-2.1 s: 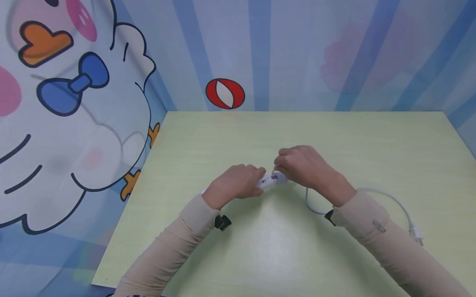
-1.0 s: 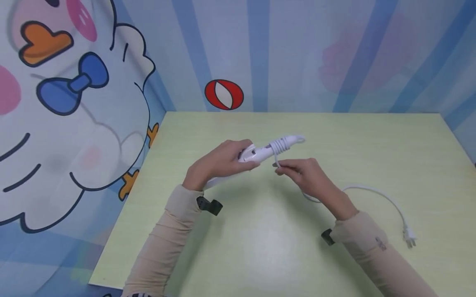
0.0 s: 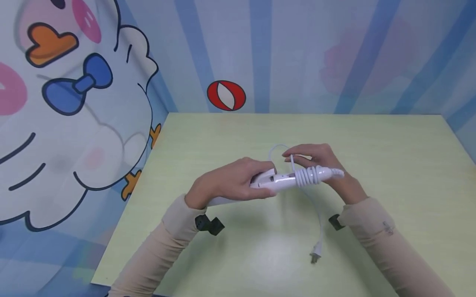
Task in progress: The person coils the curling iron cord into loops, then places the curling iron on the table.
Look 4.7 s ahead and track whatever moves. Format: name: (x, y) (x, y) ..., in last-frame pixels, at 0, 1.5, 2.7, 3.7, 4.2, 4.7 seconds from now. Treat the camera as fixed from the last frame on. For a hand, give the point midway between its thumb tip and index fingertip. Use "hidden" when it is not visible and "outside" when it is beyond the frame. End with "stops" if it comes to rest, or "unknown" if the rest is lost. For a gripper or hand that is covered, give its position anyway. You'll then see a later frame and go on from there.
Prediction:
white curling iron with cord: (277, 182) (264, 168) (255, 157) (255, 154) (261, 160) (267, 170)
left hand: (271, 184) (260, 169) (253, 160) (254, 158) (262, 162) (269, 173)
right hand: (284, 157) (285, 156) (279, 161) (278, 163) (276, 168) (280, 166)

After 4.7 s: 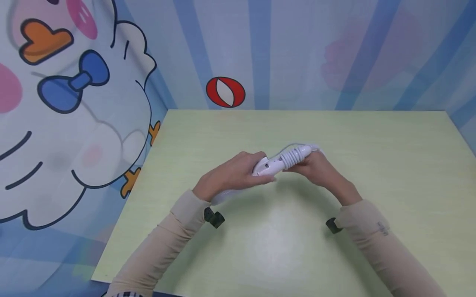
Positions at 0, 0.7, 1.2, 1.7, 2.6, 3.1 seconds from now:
white curling iron with cord: (266, 168) (277, 191) (274, 199) (271, 196) (259, 169) hidden
left hand: (268, 171) (272, 194) (271, 199) (266, 194) (256, 174) unknown
right hand: (279, 164) (291, 178) (288, 184) (289, 177) (281, 173) unknown

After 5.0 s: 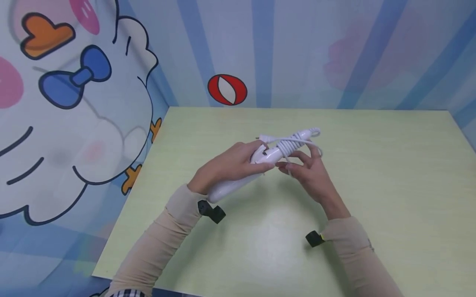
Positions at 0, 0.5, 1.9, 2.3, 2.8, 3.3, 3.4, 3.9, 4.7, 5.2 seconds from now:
white curling iron with cord: (265, 158) (267, 156) (276, 183) (275, 184) (275, 179) (271, 168) (268, 163) (258, 147) (278, 163) (281, 178)
left hand: (268, 159) (270, 156) (277, 185) (275, 187) (272, 181) (267, 169) (265, 165) (259, 151) (280, 165) (277, 180)
right hand: (290, 151) (283, 154) (276, 154) (282, 147) (284, 147) (282, 148) (282, 149) (280, 157) (289, 155) (288, 156)

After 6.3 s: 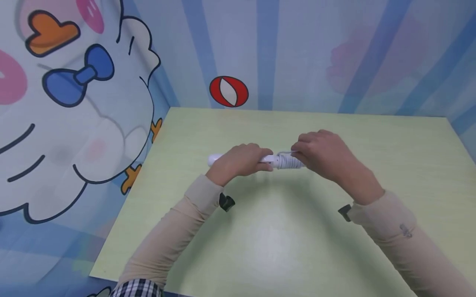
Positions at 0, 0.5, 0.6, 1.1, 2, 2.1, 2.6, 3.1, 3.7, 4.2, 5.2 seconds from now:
white curling iron with cord: (268, 162) (262, 147) (261, 144) (262, 148) (268, 147) (265, 147) (263, 151) (262, 150) (276, 151) (287, 177) (270, 170)
left hand: (267, 166) (262, 150) (261, 149) (265, 149) (268, 144) (266, 145) (266, 151) (266, 147) (272, 146) (284, 170) (277, 166)
right hand: (289, 155) (280, 164) (279, 166) (275, 172) (292, 169) (297, 167) (312, 161) (298, 177) (290, 178) (297, 167) unknown

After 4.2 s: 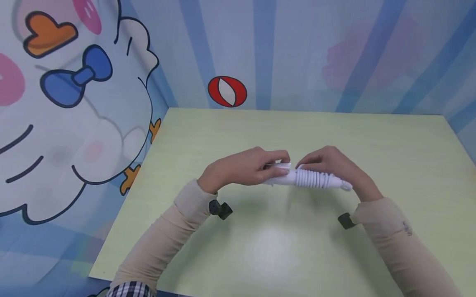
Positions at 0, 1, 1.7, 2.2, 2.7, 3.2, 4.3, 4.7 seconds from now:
white curling iron with cord: (285, 176) (268, 169) (266, 163) (266, 169) (262, 166) (268, 163) (282, 193) (285, 197)
left hand: (281, 169) (275, 165) (269, 156) (272, 166) (268, 160) (270, 158) (279, 190) (281, 194)

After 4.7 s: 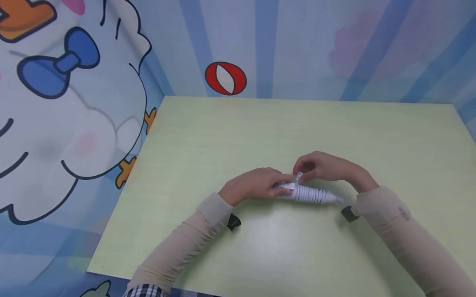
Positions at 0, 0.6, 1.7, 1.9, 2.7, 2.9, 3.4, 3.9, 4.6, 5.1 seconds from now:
right hand: (292, 176) (289, 172) (288, 170) (288, 170) (289, 170) (290, 170) (291, 169) (293, 166) stops

